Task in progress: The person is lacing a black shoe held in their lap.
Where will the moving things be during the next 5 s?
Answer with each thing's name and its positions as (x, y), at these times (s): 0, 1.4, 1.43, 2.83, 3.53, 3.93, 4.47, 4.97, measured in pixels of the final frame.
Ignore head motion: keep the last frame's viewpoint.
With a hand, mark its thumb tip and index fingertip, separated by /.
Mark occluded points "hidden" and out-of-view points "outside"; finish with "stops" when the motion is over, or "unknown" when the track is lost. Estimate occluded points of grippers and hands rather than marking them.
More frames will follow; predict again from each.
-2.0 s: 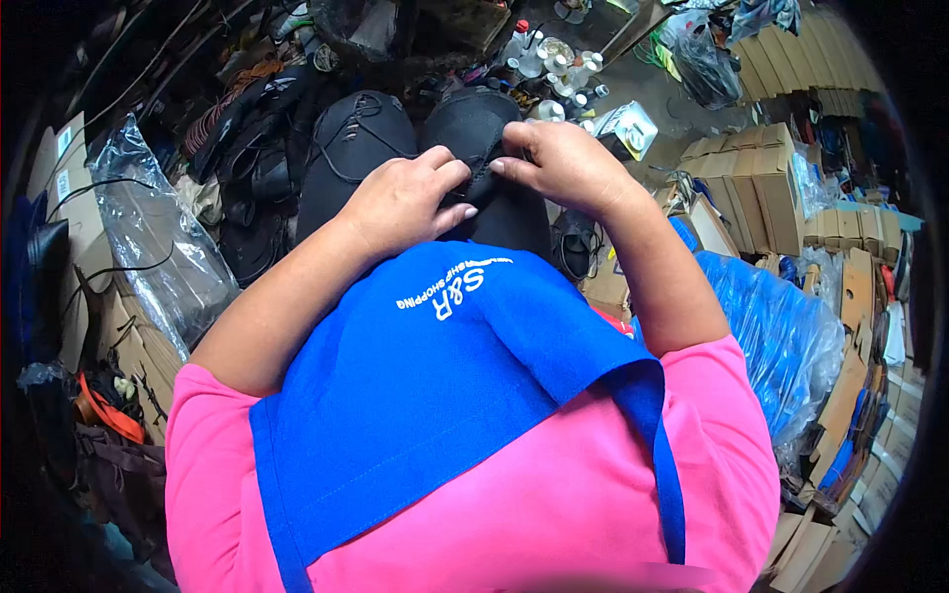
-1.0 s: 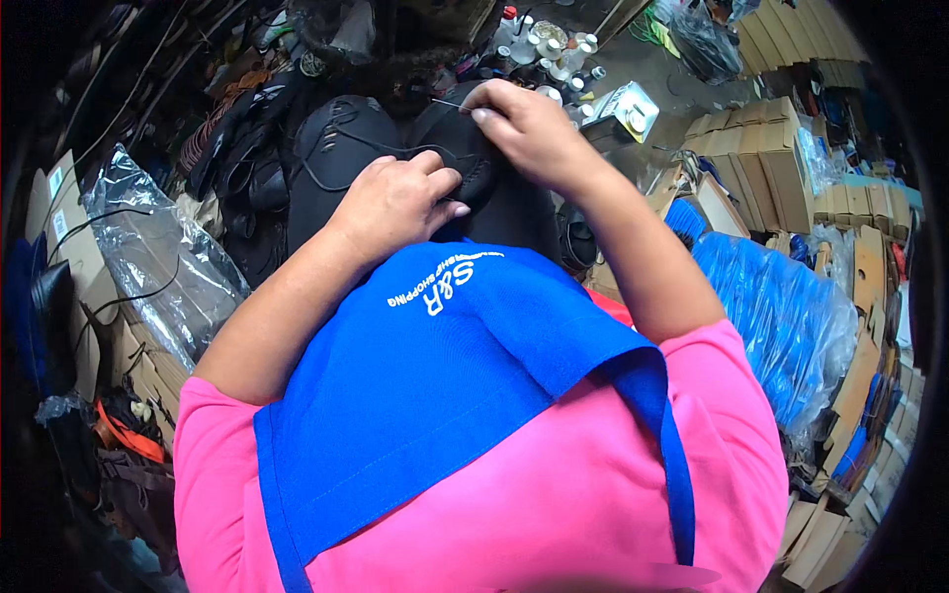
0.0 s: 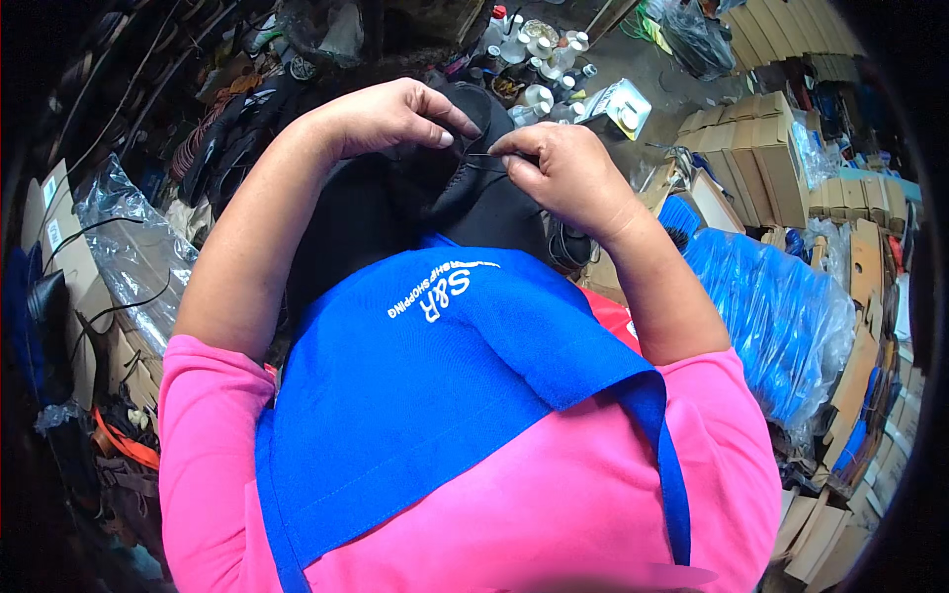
black lace with metal tips: (477, 160) (455, 157) (455, 157) (468, 157) (468, 161) (464, 155) stops
left hand: (447, 149)/(468, 136) (392, 152)/(420, 129) (396, 166)/(421, 142) (437, 161)/(449, 146) (460, 164)/(455, 149) (432, 163)/(431, 152) stops
right hand: (511, 161)/(497, 151) (501, 178)/(486, 157) (501, 180)/(485, 158) (503, 164)/(480, 152) (477, 161)/(483, 156) (495, 162)/(499, 157) (518, 172)/(516, 163) (508, 146)/(501, 138)

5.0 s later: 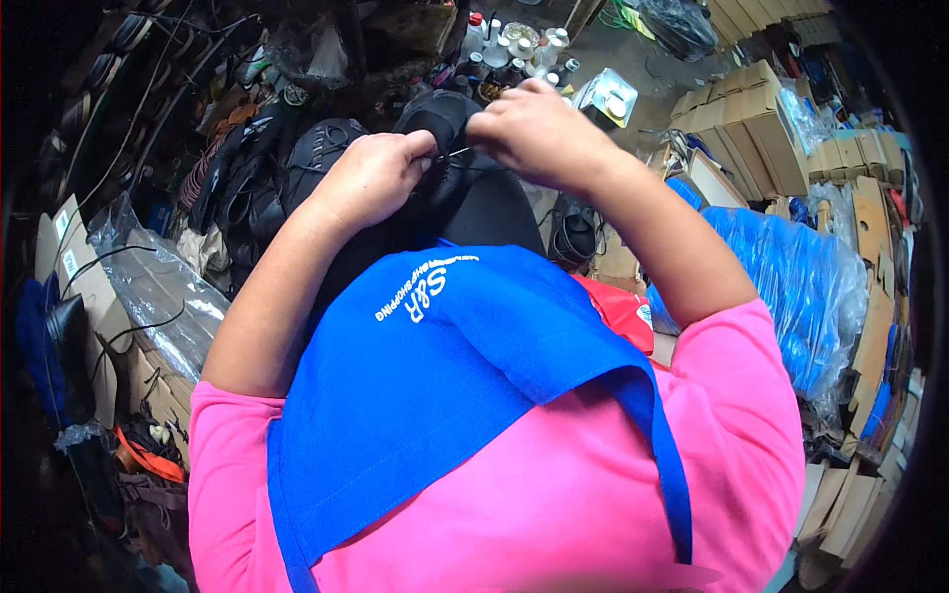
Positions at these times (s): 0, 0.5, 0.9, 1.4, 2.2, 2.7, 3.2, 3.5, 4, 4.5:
black leather shoe: (440, 157) (421, 161) (421, 161) (421, 161) (421, 161) (431, 166) (432, 167) (433, 168) (434, 172) (426, 161)
black lace with metal tips: (454, 156) (437, 158) (420, 163) (429, 157) (432, 156) (464, 151) (455, 155) (454, 157) (455, 159) (439, 161)
left hand: (423, 165)/(424, 153) (281, 191)/(281, 188) (390, 208)/(389, 207) unknown
right hand: (492, 144)/(486, 137) (574, 124)/(570, 121) (483, 139)/(475, 156) (715, 221)/(718, 209) (604, 158)/(602, 166) (486, 143)/(477, 136) (476, 155)/(467, 148) (485, 167)/(468, 156) (483, 163)/(473, 159) (482, 175)/(484, 153)

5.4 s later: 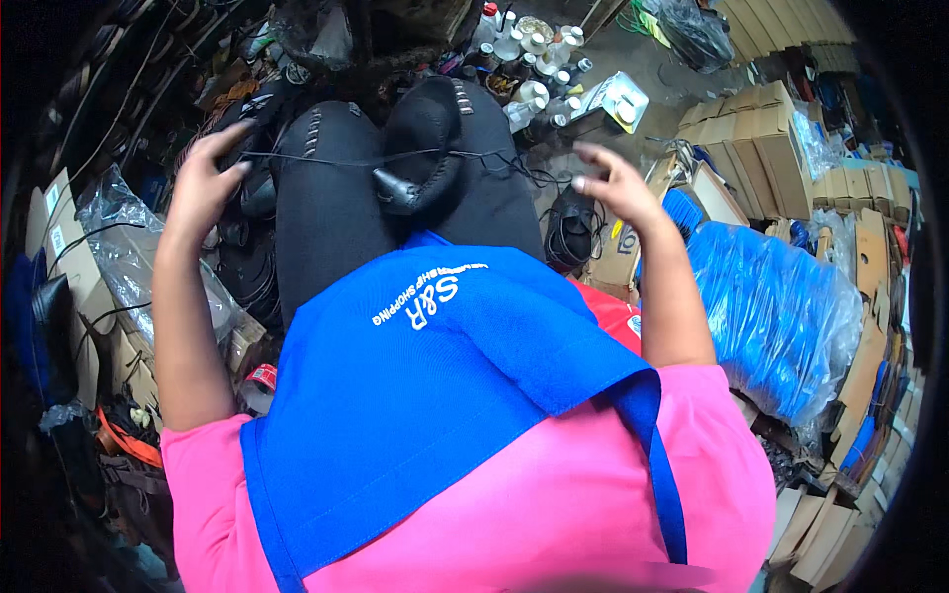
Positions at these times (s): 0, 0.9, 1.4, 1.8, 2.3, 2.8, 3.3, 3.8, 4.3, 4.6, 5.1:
black lace with metal tips: (437, 151) (433, 142) (440, 145) (432, 144) (423, 148) (425, 147) (424, 153) (463, 156) (467, 153) stops
right hand: (570, 179)/(568, 144) (434, 126)/(459, 134) (436, 126)/(462, 132) (439, 125)/(463, 131) (440, 128)/(466, 133) (441, 127)/(462, 132) (444, 119)/(462, 128) (465, 163)/(490, 164) (496, 144)/(481, 133) (486, 143)/(474, 135) (484, 130)/(470, 125)

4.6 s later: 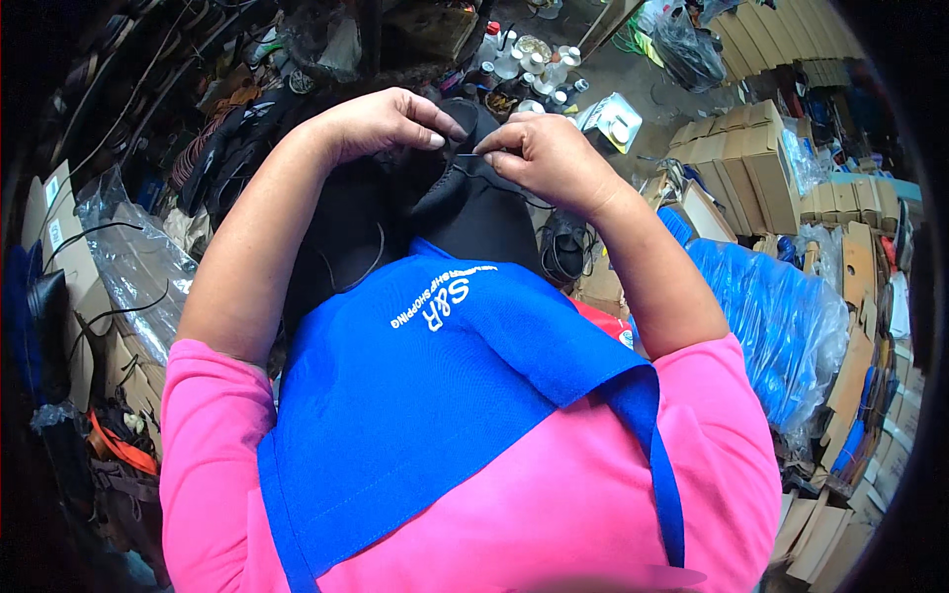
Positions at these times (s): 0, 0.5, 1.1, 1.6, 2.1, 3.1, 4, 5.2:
black lace with metal tips: (472, 169) (469, 165) (470, 161) (456, 162) (450, 161) (455, 159) (453, 157) (468, 159)
left hand: (441, 148)/(460, 139) (448, 146)/(466, 138) (448, 159)/(471, 141) (372, 153)/(407, 128) (408, 178)/(418, 163) (427, 167)/(437, 153) (426, 166)/(417, 156) (430, 164)/(431, 154)
right hand: (494, 161)/(482, 153) (492, 149)/(479, 142) (494, 160)/(479, 155) (488, 172)/(475, 158) (494, 173)/(473, 158) (494, 165)/(470, 155) (476, 158)/(480, 154) (540, 137)/(531, 147)

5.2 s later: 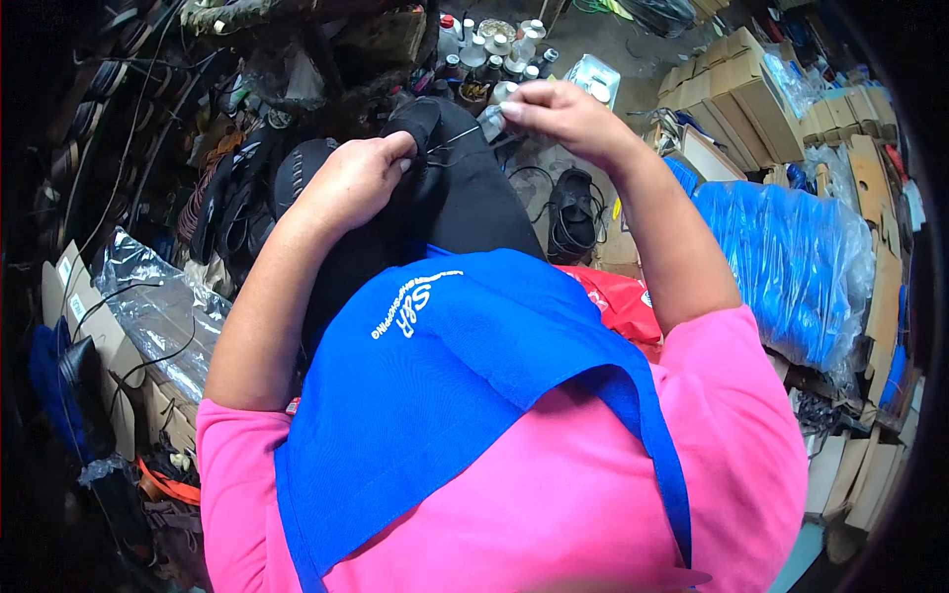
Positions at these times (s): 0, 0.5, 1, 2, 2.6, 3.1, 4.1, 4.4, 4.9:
black lace with metal tips: (440, 153) (413, 149) (413, 159) (427, 155) (415, 158) (441, 141) (432, 156) (421, 141) (412, 159)
left hand: (406, 165)/(405, 156) (389, 166)/(391, 158) (209, 199)/(214, 198) (307, 201)/(307, 154) (217, 239)/(222, 247) (414, 139)/(419, 101) (411, 166)/(435, 151) (413, 158)/(428, 134) (295, 206)/(287, 195)
right hand: (503, 114)/(500, 126) (452, 143)/(447, 144) (541, 71)/(531, 74) (517, 170)/(500, 134) (568, 128)/(585, 140) (463, 132)/(456, 126) (464, 157)/(441, 155) (446, 147)/(441, 149) (458, 158)/(464, 141)

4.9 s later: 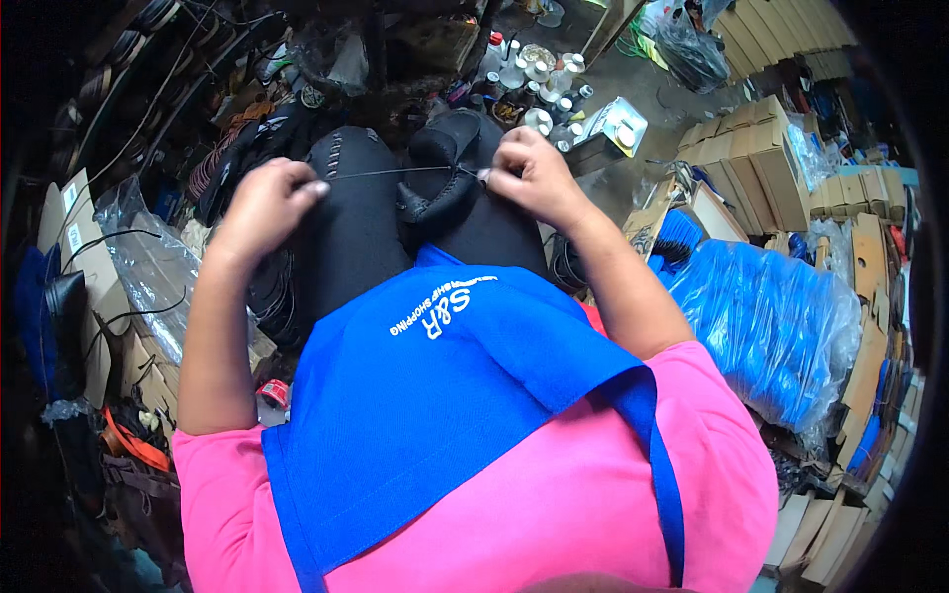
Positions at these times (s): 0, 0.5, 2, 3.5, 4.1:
black lace with metal tips: (442, 168) (441, 174) (478, 176) (471, 162) (477, 168)
left hand: (319, 190)/(312, 177) (308, 105)/(304, 147) (443, 196)/(428, 187) (456, 157)/(470, 149) (453, 169)/(473, 151)
right hand: (486, 176)/(494, 160) (564, 131)/(563, 168) (524, 175)/(519, 173) (505, 157)/(485, 155) (506, 167)/(489, 161)

